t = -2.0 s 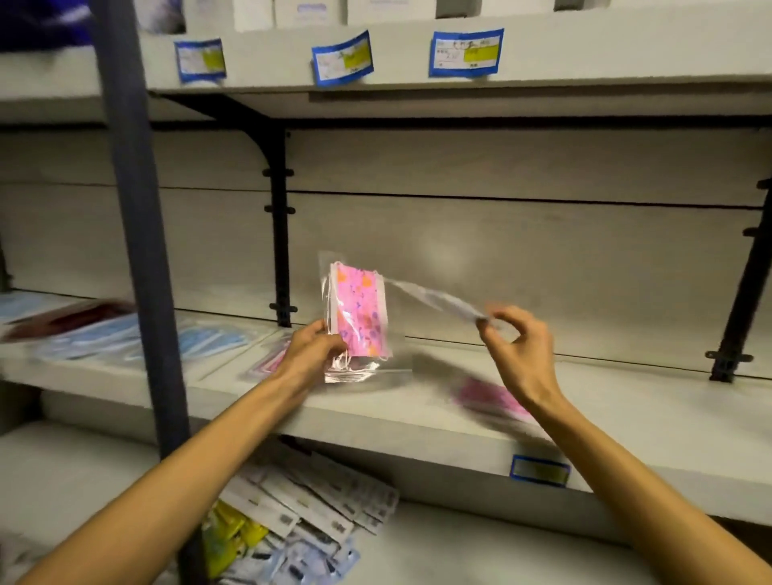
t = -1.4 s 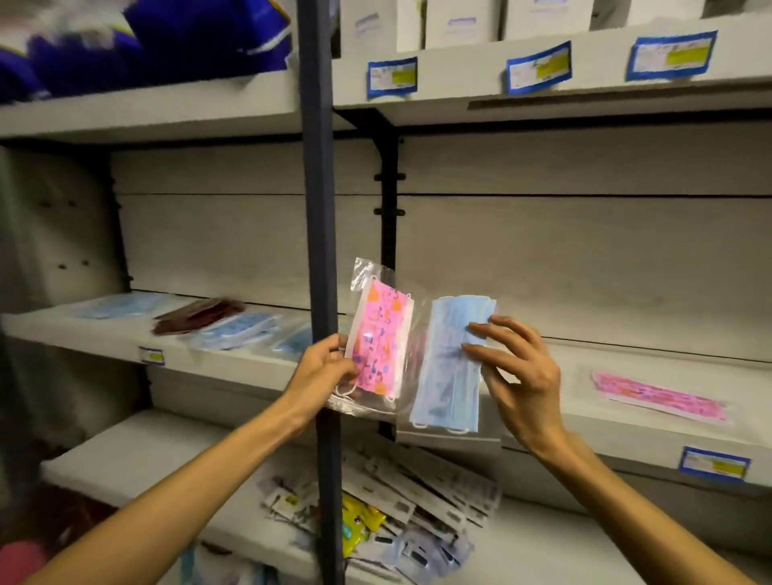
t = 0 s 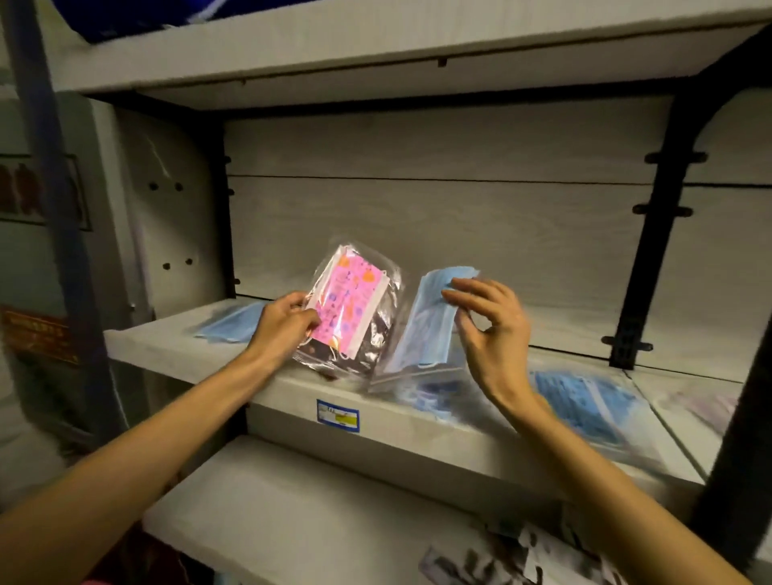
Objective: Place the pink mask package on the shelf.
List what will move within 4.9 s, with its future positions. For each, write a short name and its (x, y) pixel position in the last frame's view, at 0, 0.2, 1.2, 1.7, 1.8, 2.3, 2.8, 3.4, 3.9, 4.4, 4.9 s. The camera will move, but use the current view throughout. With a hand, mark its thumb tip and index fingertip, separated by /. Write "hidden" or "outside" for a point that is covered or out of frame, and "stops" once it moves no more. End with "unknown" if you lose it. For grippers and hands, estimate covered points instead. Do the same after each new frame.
pink mask package: (349, 304) (277, 289) (201, 279) (448, 452) (581, 549) outside outside outside outside stops
plain blue mask package: (432, 320) (333, 303) (233, 331) (186, 344) (186, 344) hidden hidden hidden hidden hidden hidden
left hand: (313, 319)/(321, 306) (251, 306)/(260, 297) (200, 304)/(206, 291) (422, 451)/(440, 438) (513, 510)/(534, 500) outside outside outside outside/(765, 395) (768, 394)/(751, 396) (761, 387)/(758, 382)
right hand: (457, 311)/(446, 294) (380, 292)/(367, 279) (280, 311)/(288, 296) (552, 502)/(539, 469) outside/(670, 539) outside outside outside outside outside outside

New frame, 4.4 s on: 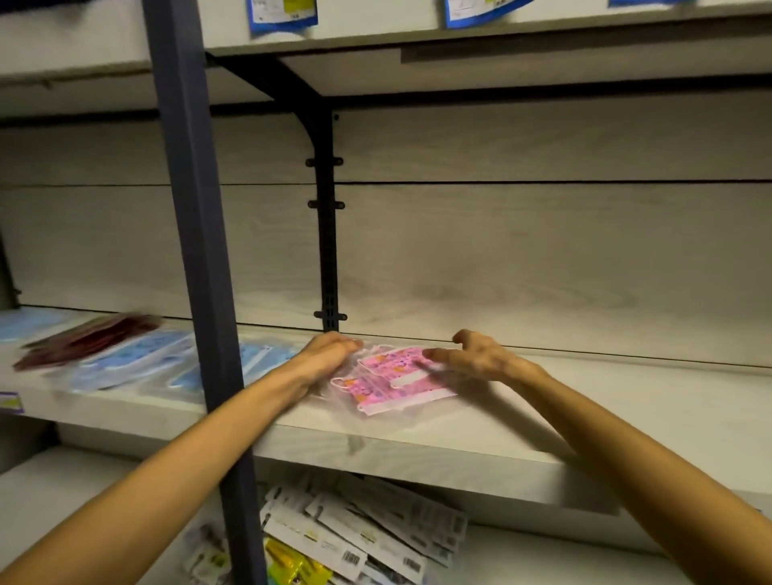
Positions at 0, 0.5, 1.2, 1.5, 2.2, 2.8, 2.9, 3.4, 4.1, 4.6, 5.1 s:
pink mask package: (392, 396) (392, 396) (392, 396) (392, 396) (422, 374) (436, 349) (426, 344) (410, 369) (457, 359) (403, 340) (346, 307)
pink mask package: (401, 367) (410, 371) (433, 349) (417, 342) (397, 310) (406, 330) (392, 321) (363, 305) (369, 317) (374, 318) hidden
pink mask package: (361, 369) (361, 369) (361, 369) (361, 369) (361, 369) (361, 369) (361, 369) (361, 369) (361, 369) (361, 369) (443, 380)
left hand: (359, 343)/(358, 346) (380, 339)/(383, 335) (396, 343)/(395, 338) (385, 340)/(381, 333) (375, 321)/(375, 310) (378, 357)/(380, 336) (368, 347)/(368, 327) (359, 336)/(360, 318) (355, 341)/(364, 325) (383, 346)/(381, 333) (329, 309)/(337, 308)
right hand: (425, 353)/(453, 345) (438, 358)/(468, 344) (472, 336)/(464, 330) (450, 333)/(446, 329) (464, 366)/(453, 345) (475, 333)/(462, 292) (474, 324)/(466, 296) (459, 381)/(475, 374) (484, 317)/(476, 310) (460, 318)/(457, 296) (442, 375)/(457, 357)

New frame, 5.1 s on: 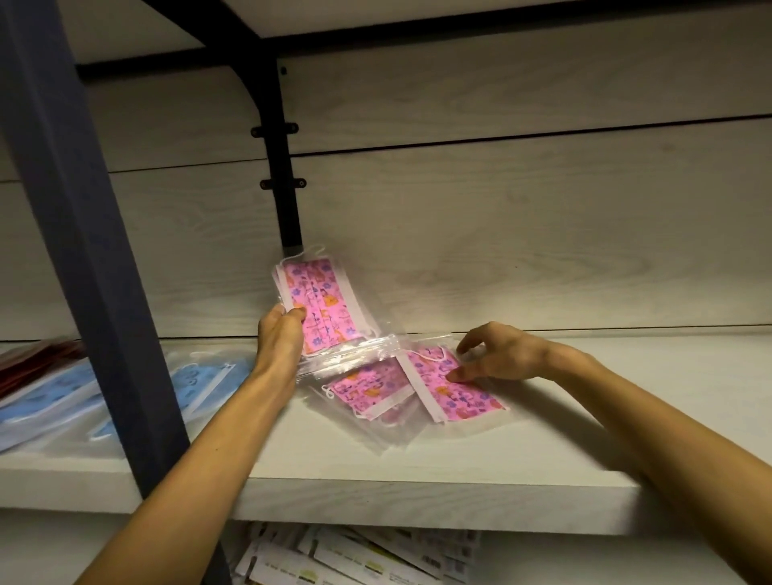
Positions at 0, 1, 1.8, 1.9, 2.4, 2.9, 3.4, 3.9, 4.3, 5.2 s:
pink mask package: (450, 384) (414, 370) (372, 325) (375, 336) (368, 334) (373, 342) (378, 337) hidden hidden hidden
pair of pink mask packages: (372, 390) hidden (405, 381) (413, 378) (446, 353) (475, 325) (476, 314) (408, 347) (343, 322) (319, 302)
bundle of pink mask packages: hidden hidden hidden hidden (393, 407) (393, 407) (393, 407) (401, 395) (408, 386) (451, 353)
left hand: (301, 311)/(310, 309) (376, 342)/(389, 362) (329, 332)/(336, 336) (344, 337)/(341, 340) (333, 338)/(330, 335) (338, 343)/(338, 343) (349, 339)/(350, 336) (393, 350)/(377, 342) (325, 332)/(316, 322) (302, 318)/(293, 320)
right hand: (446, 376)/(459, 351) (422, 357)/(419, 347) (435, 362)/(478, 376) (435, 373)/(475, 373) (491, 338)/(481, 317) (524, 281)/(507, 273) (527, 280)/(512, 265) (448, 327)/(450, 311) (434, 373)/(474, 374) (484, 345)/(482, 324)

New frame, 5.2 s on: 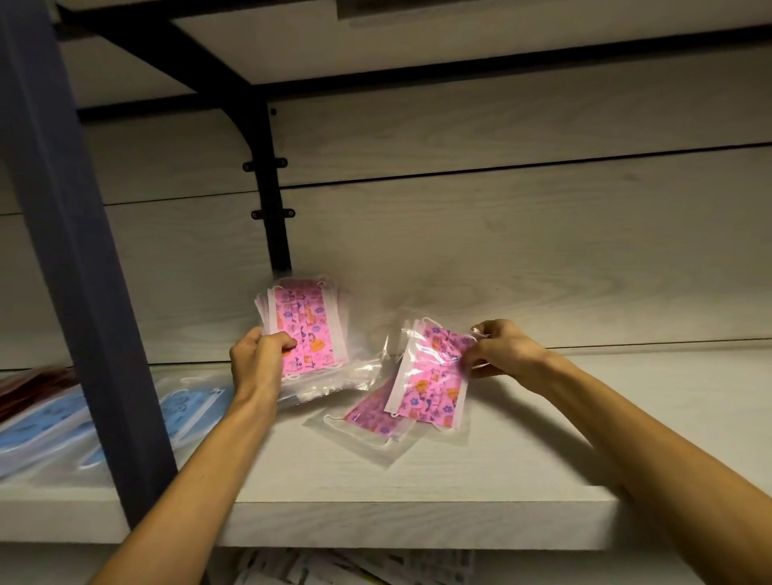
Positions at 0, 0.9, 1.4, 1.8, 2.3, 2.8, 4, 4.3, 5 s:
pair of pink mask packages: (306, 327) (303, 325) (307, 328) (307, 325) (316, 329) (322, 332) (368, 373) (366, 374) (364, 362)
bundle of pink mask packages: (431, 375) (429, 410) (384, 408) (371, 417) (369, 422) (413, 415) (460, 344) (454, 348) (415, 366)
left hand: (290, 342)/(281, 345) (288, 339)/(286, 339) (291, 341)/(287, 340) (293, 339)/(281, 341) (302, 340)/(287, 344) (308, 343)/(296, 345) (351, 377)/(353, 371) (354, 379)/(356, 375) (352, 359)/(361, 353)
right hand: (466, 365)/(465, 345) (417, 384)/(411, 329) (414, 411)/(404, 400) (428, 391)/(409, 400) (400, 404)/(441, 401) (413, 401)/(445, 361) (486, 293)/(478, 303) (459, 302)/(453, 317) (459, 349)/(449, 349)

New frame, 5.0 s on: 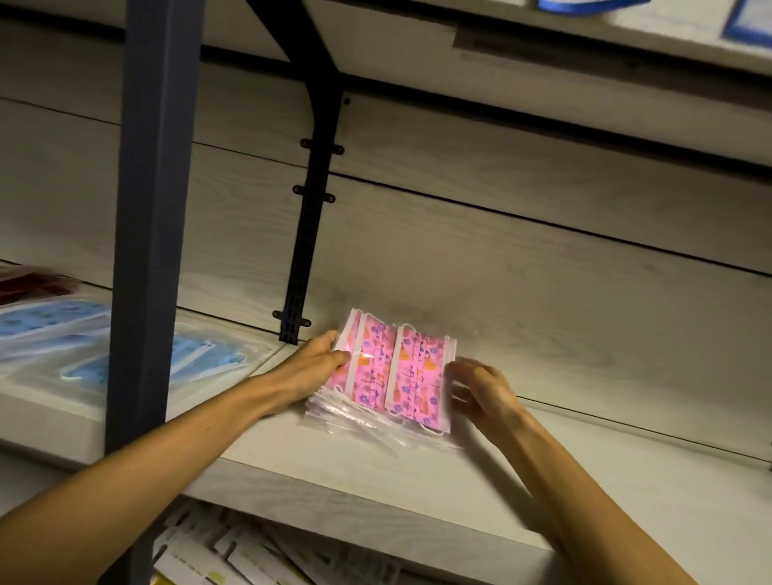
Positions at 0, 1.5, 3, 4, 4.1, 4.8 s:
bundle of pink mask packages: (416, 378) (548, 344) (655, 424) outside outside outside
left hand: (350, 353)/(359, 350) (496, 345)/(483, 339) (513, 412)/(518, 392) (683, 450)/(669, 432) (692, 452)/(683, 436) outside/(729, 494)
right hand: (450, 374)/(441, 371) (553, 379)/(549, 365) (636, 410)/(642, 376) (749, 492)/(738, 476) (762, 498)/(746, 475) outside

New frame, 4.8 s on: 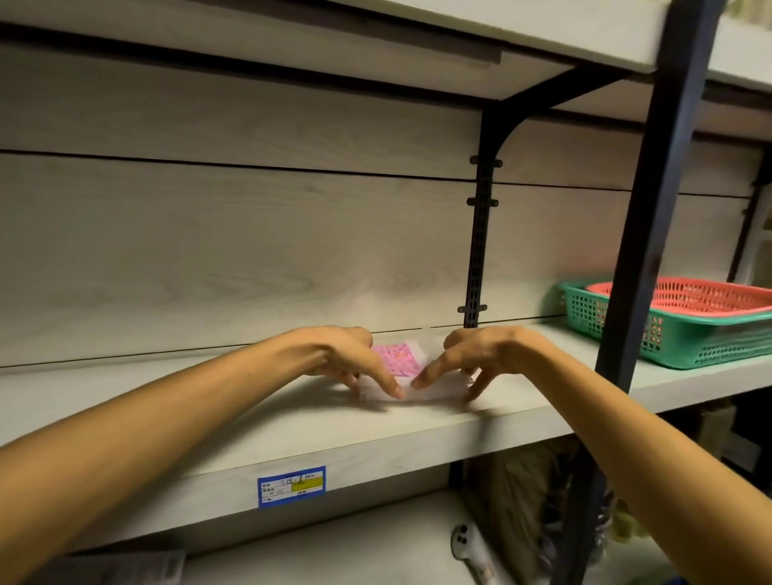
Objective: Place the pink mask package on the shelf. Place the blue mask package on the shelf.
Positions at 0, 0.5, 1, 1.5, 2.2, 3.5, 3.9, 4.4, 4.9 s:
bundle of pink mask packages: (401, 363) (437, 366) (462, 360) (455, 358) (477, 358) stops
left hand: (400, 393)/(377, 364) (438, 400)/(421, 346) (466, 368)/(450, 364) (464, 384)/(448, 360) (111, 431)/(119, 399) outside outside outside unknown
right hand: (416, 388)/(433, 376) (475, 411)/(481, 385) (488, 375)/(497, 346) (462, 367)/(466, 354) (178, 420)/(208, 382) outside outside outside unknown

